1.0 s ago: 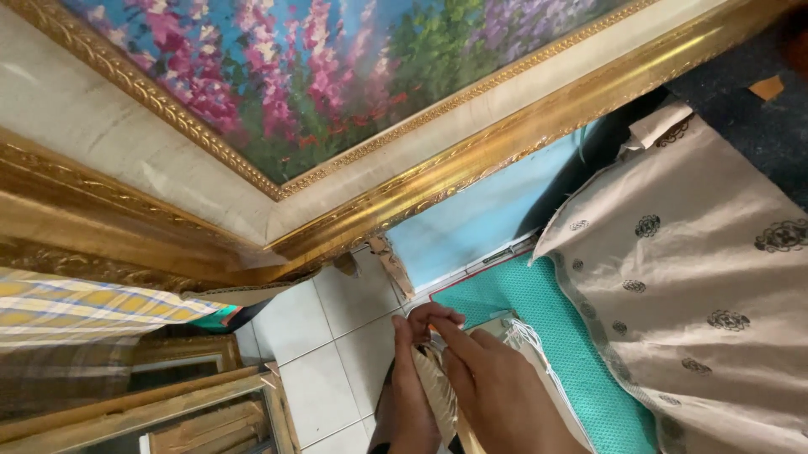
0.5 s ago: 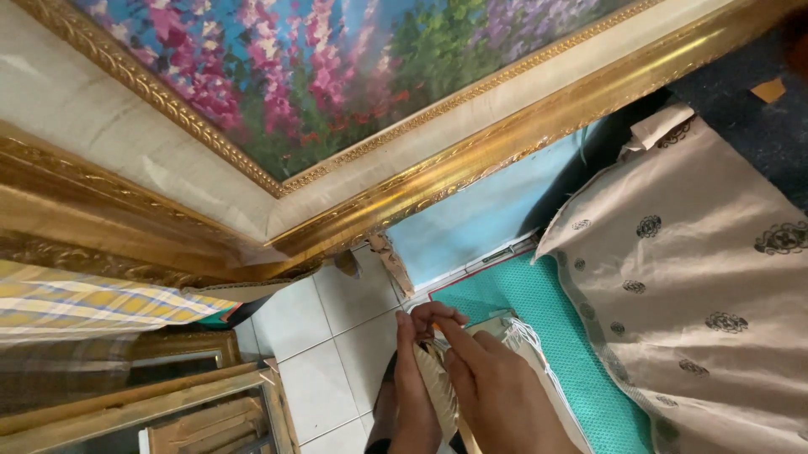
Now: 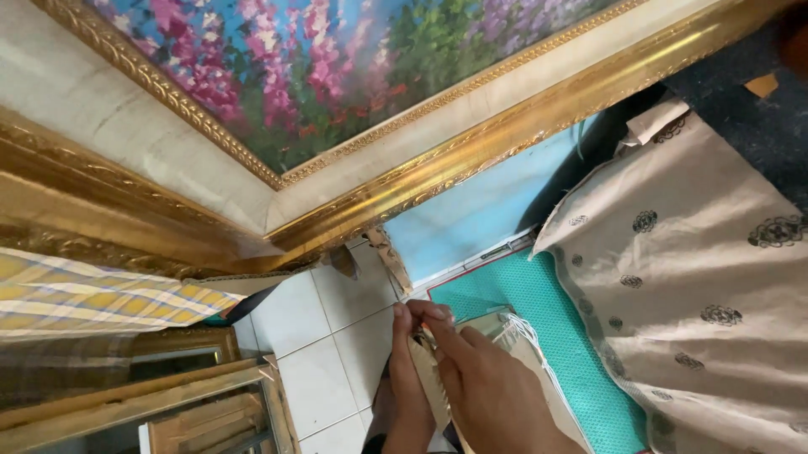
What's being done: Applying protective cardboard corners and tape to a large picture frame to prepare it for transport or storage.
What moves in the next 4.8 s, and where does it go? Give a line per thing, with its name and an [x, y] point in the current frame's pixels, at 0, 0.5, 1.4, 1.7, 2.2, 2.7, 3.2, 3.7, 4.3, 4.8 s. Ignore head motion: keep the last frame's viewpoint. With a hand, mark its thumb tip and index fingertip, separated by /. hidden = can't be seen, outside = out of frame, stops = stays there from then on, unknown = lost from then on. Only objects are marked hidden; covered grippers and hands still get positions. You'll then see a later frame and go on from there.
glass-fronted picture frame with cardboard corners: [499, 401] [499, 401] [499, 401] [499, 401] [499, 401] [499, 401] [499, 401] [499, 401] [523, 408] outside
orange and white utility knife: [490, 359] [548, 400] hidden hidden hidden hidden hidden hidden [540, 305] outside
left hand: [397, 309]/[437, 323] [396, 313]/[435, 291] [396, 311]/[456, 289] [405, 305]/[462, 319] [404, 309]/[449, 329] [404, 312]/[434, 298] [380, 310]/[457, 286] [398, 306]/[454, 328] [425, 290]/[479, 279] [622, 215]/[655, 252]
right hand: [442, 352]/[428, 325] [492, 307]/[481, 336] [472, 340]/[445, 315] [468, 346]/[441, 328] [455, 344]/[437, 346] [483, 314]/[480, 343] [454, 355]/[441, 311] [451, 361]/[440, 335] [513, 345]/[530, 297] outside

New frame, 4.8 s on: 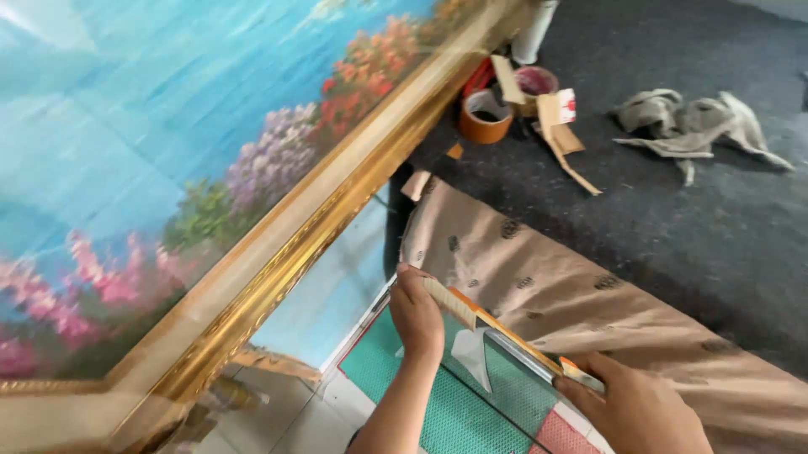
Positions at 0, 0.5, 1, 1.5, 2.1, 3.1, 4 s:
glass-fronted picture frame with cardboard corners: [530, 391] outside [758, 449] outside stops
orange and white utility knife: [582, 376] [637, 308] [652, 267] [730, 195] [688, 88] [566, 84] hidden
grey rag: [694, 126] [694, 126] [694, 126] [694, 126] [695, 81] [549, 25] outside
cardboard scrap with red and white label: [559, 132] [559, 132] [559, 132] [559, 132] [593, 116] outside outside
left hand: [401, 269]/[435, 282] [519, 247]/[524, 227] [592, 246]/[593, 221] [646, 151]/[628, 146] [596, 130]/[604, 130] [574, 41]/[550, 48] [642, 114]/[627, 125]
right hand: [539, 370]/[550, 364] [639, 314]/[631, 303] [661, 285]/[649, 257] [705, 192]/[714, 202] [678, 95]/[686, 93] [606, 19]/[601, 28] [724, 91]/[700, 105]

